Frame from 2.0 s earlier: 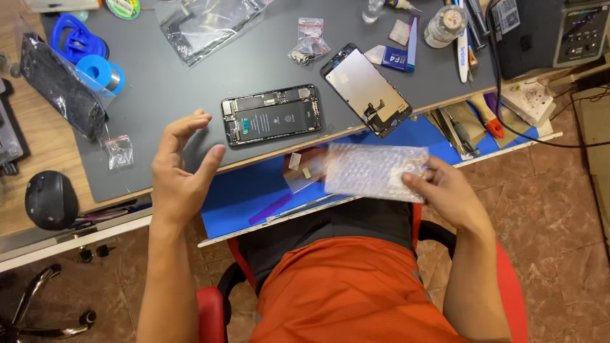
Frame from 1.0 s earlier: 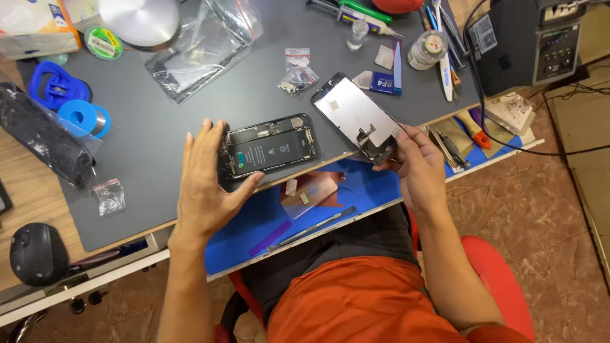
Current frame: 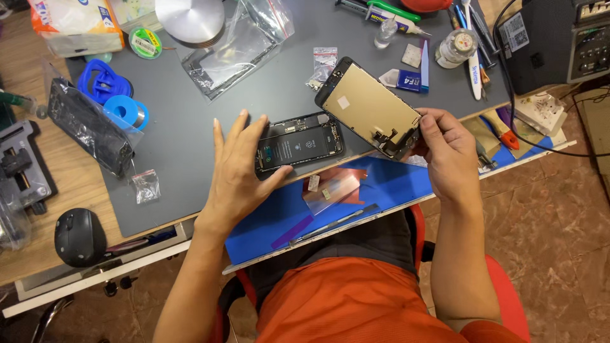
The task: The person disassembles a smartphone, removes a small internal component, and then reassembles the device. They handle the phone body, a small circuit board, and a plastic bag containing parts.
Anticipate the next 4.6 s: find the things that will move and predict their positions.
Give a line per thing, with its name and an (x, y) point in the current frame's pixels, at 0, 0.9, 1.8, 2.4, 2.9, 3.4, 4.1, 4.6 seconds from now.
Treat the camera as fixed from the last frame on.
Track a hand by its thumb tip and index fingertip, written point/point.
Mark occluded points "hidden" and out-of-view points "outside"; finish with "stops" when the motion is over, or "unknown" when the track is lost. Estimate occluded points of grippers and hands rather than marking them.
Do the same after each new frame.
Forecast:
open phone body with battery: (297, 142) (204, 141) (210, 132) (186, 150) stops
phone screen assembly: (370, 108) (301, 137) (292, 144) stops
small zip bag of screws: (325, 63) (325, 63) (325, 63) (283, 91) stops
small zip bag with dark phone components: (314, 84) (314, 84) (314, 84) (319, 82) (324, 80) (322, 83) (234, 100) (244, 97)
large zip bag with phone panel: (238, 50) (238, 50) (238, 50) (238, 50) (238, 50) (238, 50) (259, 29) (259, 28)
left hand: (287, 167)/(265, 119) (205, 169)/(162, 124) (223, 154)/(200, 123) (216, 151)/(203, 127) (210, 153)/(198, 129) (244, 130)/(234, 102) (229, 109)/(225, 104) (242, 106)/(235, 90)
right hand: (427, 116)/(415, 111) (335, 102)/(325, 108) (333, 93)/(331, 81) (305, 86)/(291, 77) (328, 81)/(331, 79) (323, 78)/(323, 50) outside (244, 99)/(239, 86)

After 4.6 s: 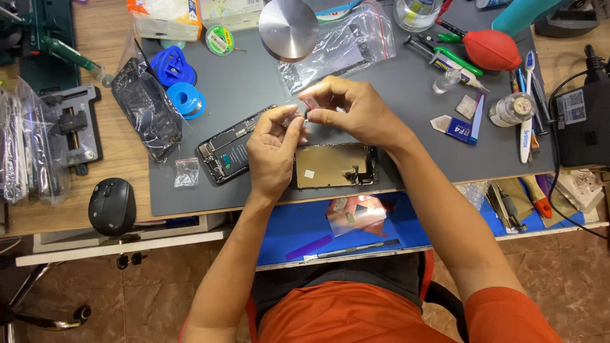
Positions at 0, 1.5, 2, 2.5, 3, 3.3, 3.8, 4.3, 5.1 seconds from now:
small zip bag of screws: (335, 115) (335, 115) (335, 115) (334, 115) (333, 116) (335, 114) (336, 111) (337, 113) (394, 90)
small zip bag with dark phone components: (302, 112) (306, 123) (308, 120) (304, 111) (303, 112) (304, 111) (304, 109) (305, 111) (314, 114)
left hand: (299, 120)/(295, 104) (295, 125)/(296, 116) (297, 124)/(297, 112) (294, 122)/(290, 101) (293, 122)/(288, 103) (295, 122)/(290, 103) (294, 124)/(289, 101) (293, 125)/(289, 100) (302, 118)/(301, 108)

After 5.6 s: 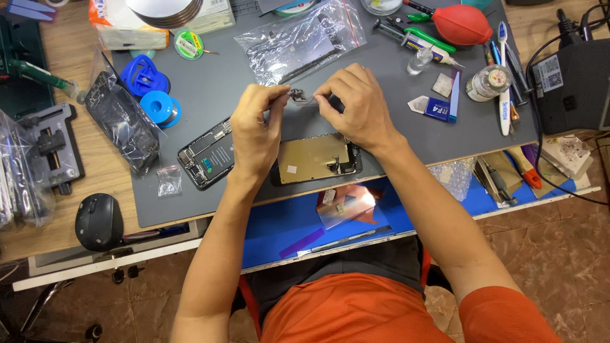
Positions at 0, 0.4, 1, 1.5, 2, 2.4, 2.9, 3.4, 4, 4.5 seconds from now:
left hand: (285, 96)/(288, 91) (297, 99)/(291, 87) (286, 95)/(284, 95) (289, 97)/(282, 90) (298, 102)/(286, 83) (302, 106)/(291, 93) (301, 108)/(297, 94) (305, 113)/(296, 90) (298, 110)/(288, 82) (300, 112)/(300, 93)
right hand: (318, 94)/(321, 99) (319, 93)/(321, 99) (316, 96)/(322, 89) (315, 93)/(324, 98) (309, 101)/(317, 105) (313, 95)/(310, 95) (315, 101)/(310, 97) (319, 106)/(316, 102) (315, 101)/(313, 95) (311, 106)/(311, 90)

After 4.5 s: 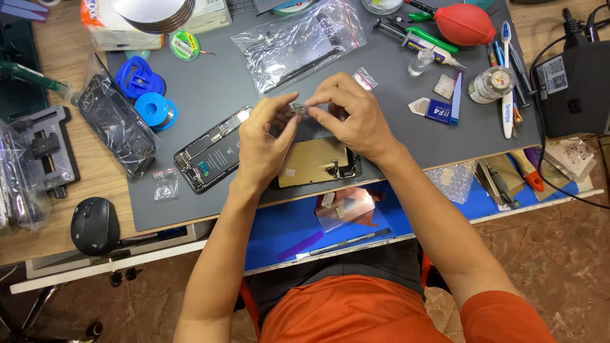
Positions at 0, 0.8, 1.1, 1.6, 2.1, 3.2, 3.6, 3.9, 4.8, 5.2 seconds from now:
small zip bag with dark phone components: (298, 110) (300, 113) (297, 115) (302, 108) (331, 91) (313, 104) stops
large zip bag with phone panel: (298, 46) (298, 46) (298, 46) (298, 46) (313, 47) (298, 42) (300, 44) (295, 52) stops
left hand: (298, 116)/(298, 96) (293, 111)/(295, 106) (306, 119)/(297, 102) (307, 118)/(293, 92) (313, 97)/(289, 48) (288, 81)/(267, 44) (288, 87)/(268, 37) (322, 98)/(325, 50) (395, 141)/(416, 97) (488, 228)/(503, 212)
right hand: (309, 110)/(309, 93) (311, 110)/(312, 111) (310, 109)/(311, 113) (316, 100)/(317, 103) (351, 80)/(352, 89) (341, 85)/(352, 93) (424, 144)/(418, 143) (528, 193)/(520, 195) (556, 188)/(547, 186) (527, 187)/(527, 186)

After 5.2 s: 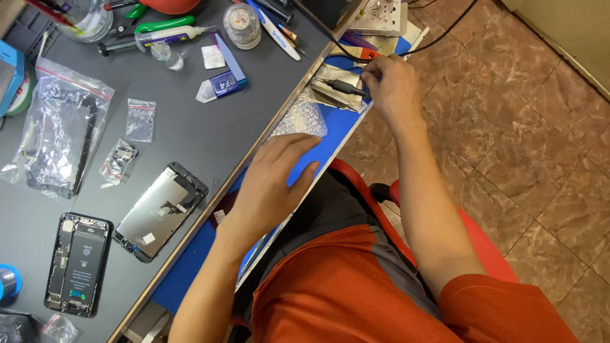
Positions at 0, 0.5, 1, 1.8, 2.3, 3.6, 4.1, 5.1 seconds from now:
thin metal shield plate: (357, 72) (351, 79) (361, 71) (369, 73) (167, 126) (146, 138) (148, 138) (16, 226)
black-handled screwdriver: (342, 87) (341, 111) (340, 118) hidden hidden hidden hidden hidden
left hand: (314, 163)/(317, 139) (320, 117)/(338, 85) (322, 119)/(332, 105) (335, 114)/(330, 98) (340, 118)/(339, 112) (51, 257)/(38, 248) (51, 250)/(39, 239) (14, 238)/(16, 229)
right hand: (366, 75)/(366, 74) (364, 74)/(363, 78) (387, 55)/(383, 64) (421, 43)/(413, 42) (251, 86)/(247, 67) (162, 122)/(161, 117) (161, 125)/(170, 105) (52, 161)/(56, 164)

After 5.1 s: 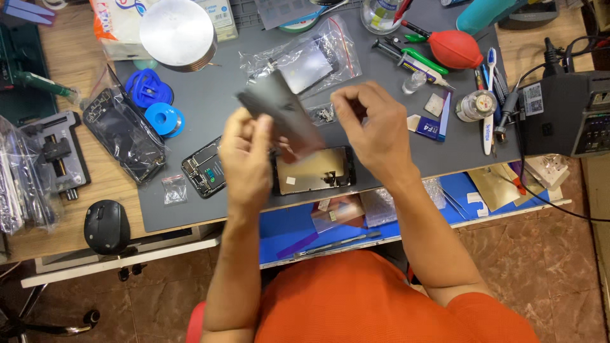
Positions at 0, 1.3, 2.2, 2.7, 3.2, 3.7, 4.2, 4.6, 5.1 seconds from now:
small zip bag with dark phone components: (321, 114) (320, 112) (317, 126) (321, 127) (318, 123) (322, 121) (322, 116) (309, 121) (312, 124)
thin metal shield plate: (281, 116) (203, 84) stops
left hand: (264, 119)/(265, 113) (315, 127)/(310, 100) (318, 129)/(315, 111) (319, 131)/(321, 111) (317, 127)/(319, 107) (310, 120)/(318, 111) (307, 116)/(307, 110) (292, 111)/(294, 112) (304, 119)/(301, 112)
right hand: (340, 98)/(338, 101) (334, 119)/(332, 118) (328, 126)/(326, 128) (332, 127)/(329, 122) (329, 136)/(324, 123) (333, 120)/(333, 113) (332, 120)/(334, 118) (326, 120)/(323, 121) (324, 123)/(319, 117)

